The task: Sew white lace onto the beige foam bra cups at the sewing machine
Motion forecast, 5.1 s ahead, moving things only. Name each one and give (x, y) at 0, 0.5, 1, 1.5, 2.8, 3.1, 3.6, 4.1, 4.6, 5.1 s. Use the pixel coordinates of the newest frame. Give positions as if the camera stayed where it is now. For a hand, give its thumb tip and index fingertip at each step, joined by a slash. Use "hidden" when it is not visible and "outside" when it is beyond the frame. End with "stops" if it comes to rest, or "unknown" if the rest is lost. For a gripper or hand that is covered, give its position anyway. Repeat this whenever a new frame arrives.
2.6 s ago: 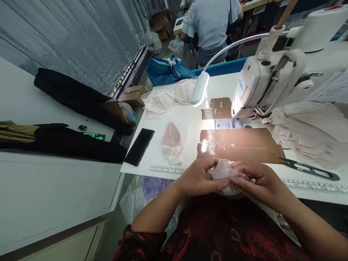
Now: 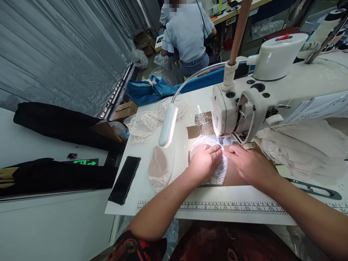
beige foam bra cup with white lace: (211, 158) (208, 149) (207, 147) (187, 164) (160, 166) stops
beige foam bra cup with white lace: (159, 167) (159, 167) (159, 167) hidden (227, 208) (230, 201) (222, 228) (202, 193) (207, 205) (211, 213)
left hand: (224, 157)/(224, 152) (218, 151)/(222, 146) (215, 147)/(217, 140) (175, 156)/(173, 148) (211, 227)/(214, 184) (193, 196)/(199, 193) (208, 233)/(210, 199) (195, 205)/(198, 200) (190, 197)/(191, 206) (186, 202)/(194, 206)

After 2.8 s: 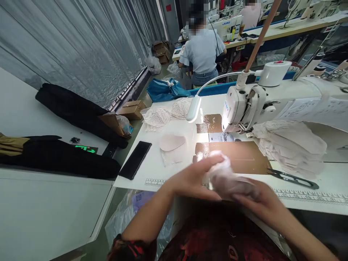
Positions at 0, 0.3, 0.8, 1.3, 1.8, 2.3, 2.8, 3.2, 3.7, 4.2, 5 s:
beige foam bra cup with white lace: (228, 180) (231, 174) (223, 195) (208, 170) (210, 181) (214, 185) (214, 183) (221, 185) (222, 183) (222, 191) (220, 186)
left hand: (214, 192)/(220, 160) (202, 169)/(205, 170) (213, 191)/(215, 173) (203, 176)/(205, 172) (199, 170)/(199, 177) (197, 170)/(202, 175) (192, 161)/(207, 165) (200, 167)/(210, 165) (218, 187)/(217, 176) (205, 185)/(203, 160) (220, 174)/(219, 177)

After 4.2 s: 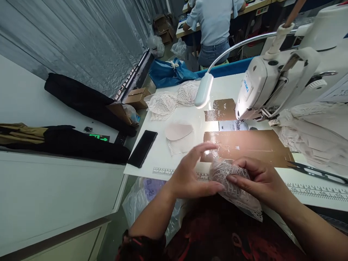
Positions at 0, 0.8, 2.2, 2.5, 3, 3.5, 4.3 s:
beige foam bra cup with white lace: (234, 186) (231, 179) (221, 132) (222, 130) (221, 124) (219, 122) (234, 150)
left hand: (216, 180)/(213, 153) (232, 168)/(230, 170) (237, 142)/(234, 145) (242, 141)/(237, 144) (237, 133)/(238, 130) (233, 130)/(235, 126) (233, 148)/(236, 141)
right hand: (229, 176)/(232, 178) (233, 164)/(235, 168) (254, 138)/(245, 139) (248, 143)/(243, 148) (251, 138)/(237, 134) (253, 140)/(237, 135) (253, 140)/(242, 137)

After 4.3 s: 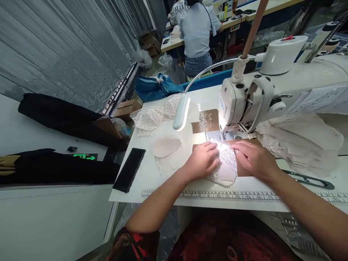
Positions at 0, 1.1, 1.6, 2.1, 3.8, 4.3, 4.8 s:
beige foam bra cup with white lace: (223, 163) (217, 156) (219, 156) (219, 156) (217, 147) stops
left hand: (221, 161)/(224, 153) (213, 149)/(223, 142) (222, 155)/(219, 159) (219, 159)/(225, 156) (216, 159)/(230, 154) unknown
right hand: (239, 151)/(229, 148) (237, 148)/(231, 149) (242, 149)/(234, 149) (249, 166)/(234, 164) (240, 162)/(232, 161) unknown

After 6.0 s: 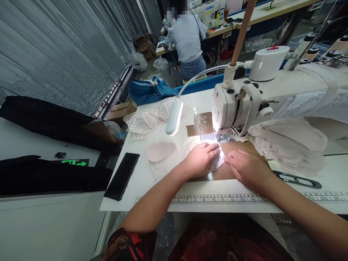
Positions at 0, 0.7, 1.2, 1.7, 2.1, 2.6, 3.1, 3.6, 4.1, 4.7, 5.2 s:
beige foam bra cup with white lace: (209, 156) (206, 147) (202, 138) (200, 137) (205, 144) (207, 156) (207, 156) (205, 148) (205, 142) stops
left hand: (211, 159)/(220, 151) (210, 152)/(218, 144) (211, 149)/(218, 144) (210, 146)/(216, 141) (209, 147)/(209, 142) (216, 152)/(215, 148) (217, 152)/(218, 146) (213, 152)/(219, 145) (215, 149)/(219, 143) (215, 156)/(215, 149) (207, 174)/(217, 167)
right hand: (231, 162)/(231, 166) (229, 155)/(225, 158) (229, 150)/(220, 147) (230, 150)/(219, 146) (230, 150)/(220, 148) (232, 151)/(221, 148) (229, 150)/(220, 148) (228, 149)/(220, 147) (230, 151)/(220, 147) (230, 148)/(221, 146) (229, 152)/(217, 150)

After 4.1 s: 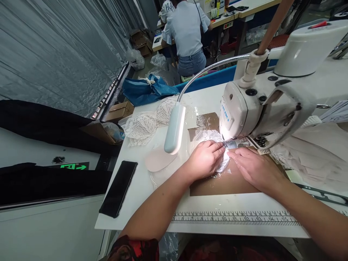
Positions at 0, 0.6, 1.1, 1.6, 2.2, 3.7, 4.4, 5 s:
left hand: (224, 157)/(227, 150) (224, 166)/(222, 157) (215, 188)/(227, 180) (213, 165)/(224, 167) (218, 160)/(221, 158) (223, 163)/(225, 153) (220, 165)/(225, 162) (221, 164)/(226, 159)
right hand: (241, 159)/(228, 153) (241, 156)/(229, 153) (239, 161)/(225, 157) (238, 163)/(224, 161) (242, 163)/(222, 156) (241, 157)/(227, 152) (244, 167)/(227, 165) (241, 166)/(226, 164)

